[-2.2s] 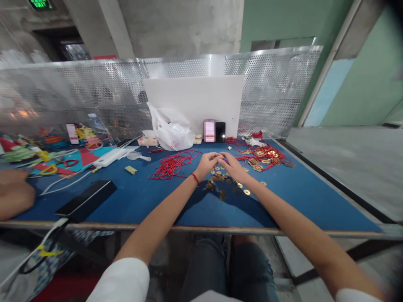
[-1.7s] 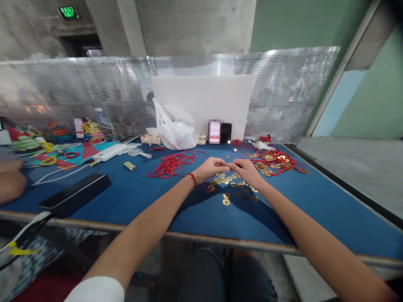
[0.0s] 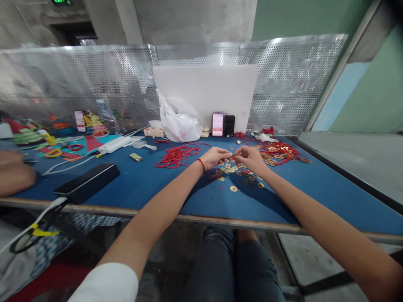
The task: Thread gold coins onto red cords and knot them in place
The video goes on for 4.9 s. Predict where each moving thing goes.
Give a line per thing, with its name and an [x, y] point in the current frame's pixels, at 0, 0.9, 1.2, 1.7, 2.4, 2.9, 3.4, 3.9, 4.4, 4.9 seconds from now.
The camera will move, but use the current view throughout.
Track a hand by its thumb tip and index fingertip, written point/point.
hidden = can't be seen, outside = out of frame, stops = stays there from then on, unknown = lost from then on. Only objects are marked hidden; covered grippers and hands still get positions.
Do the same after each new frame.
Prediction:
red cord: [232, 157] [234, 154] [233, 149] [255, 133] [236, 153] [235, 153] [235, 154] [236, 154] [235, 157] [238, 152]
gold coin: [234, 156] [234, 153] [229, 148] [220, 144] [222, 145] [230, 148] [232, 149] [234, 150] [233, 152] [229, 149]
left hand: [235, 156]/[232, 157] [236, 155]/[233, 154] [232, 149]/[228, 148] [224, 145]/[220, 144] [225, 147]/[223, 145] [230, 150]/[228, 149] [231, 152]/[230, 150] [237, 153]/[232, 151] [237, 157]/[228, 149] [229, 151]/[222, 144]
right hand: [234, 157]/[235, 157] [234, 154]/[238, 154] [235, 149]/[237, 149] [276, 126]/[277, 122] [252, 141]/[251, 146] [239, 156]/[241, 163] [237, 157]/[238, 163] [236, 150]/[240, 154] [235, 152]/[235, 155] [259, 137]/[262, 139]

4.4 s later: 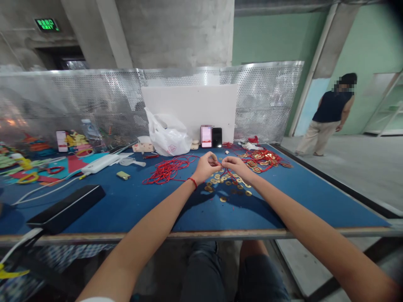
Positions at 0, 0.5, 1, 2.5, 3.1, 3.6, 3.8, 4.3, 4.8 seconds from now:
red cord: [222, 169] [225, 163] [215, 162] [210, 174] [217, 169] [221, 167] [222, 170] [218, 175] [219, 181]
gold coin: [220, 164] [216, 161] [201, 153] [218, 160] [212, 161] [214, 164] [212, 161] [203, 151] [202, 152]
left hand: [224, 168]/[216, 162] [217, 163]/[210, 157] [203, 155]/[198, 151] [218, 163]/[216, 160] [212, 163]/[210, 160] [216, 169]/[214, 164] [214, 163]/[211, 159] [205, 152]/[202, 150] [202, 153]/[200, 150]
right hand: [222, 164]/[223, 166] [243, 148]/[245, 149] [236, 164]/[240, 164] [215, 171]/[212, 171] [227, 163]/[223, 164] [228, 162]/[231, 167] [244, 150]/[246, 157] [267, 135]/[269, 139] [264, 145]/[267, 144]

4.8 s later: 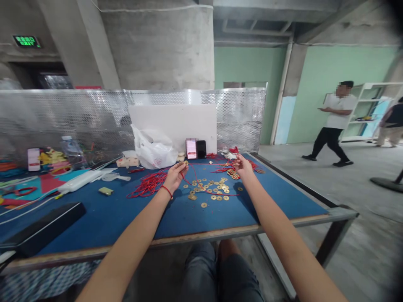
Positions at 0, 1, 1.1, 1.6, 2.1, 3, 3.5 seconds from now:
red cord: [201, 190] [206, 180] [206, 180] [206, 182] [207, 182] [205, 181] [203, 184]
gold coin: [186, 164] [197, 169] [197, 170] [202, 173] [204, 174] [202, 173] [201, 178]
left hand: [185, 165]/[183, 163] [197, 169]/[194, 167] [198, 171]/[196, 168] [203, 175]/[201, 173] [204, 176]/[202, 173] [202, 175]/[198, 172] [204, 178]/[198, 174]
right hand: [238, 156]/[240, 155] [210, 167]/[210, 167] [208, 169]/[208, 169] [205, 173]/[204, 173] [205, 174]/[206, 171] [204, 173]/[202, 171] [204, 175]/[204, 177]

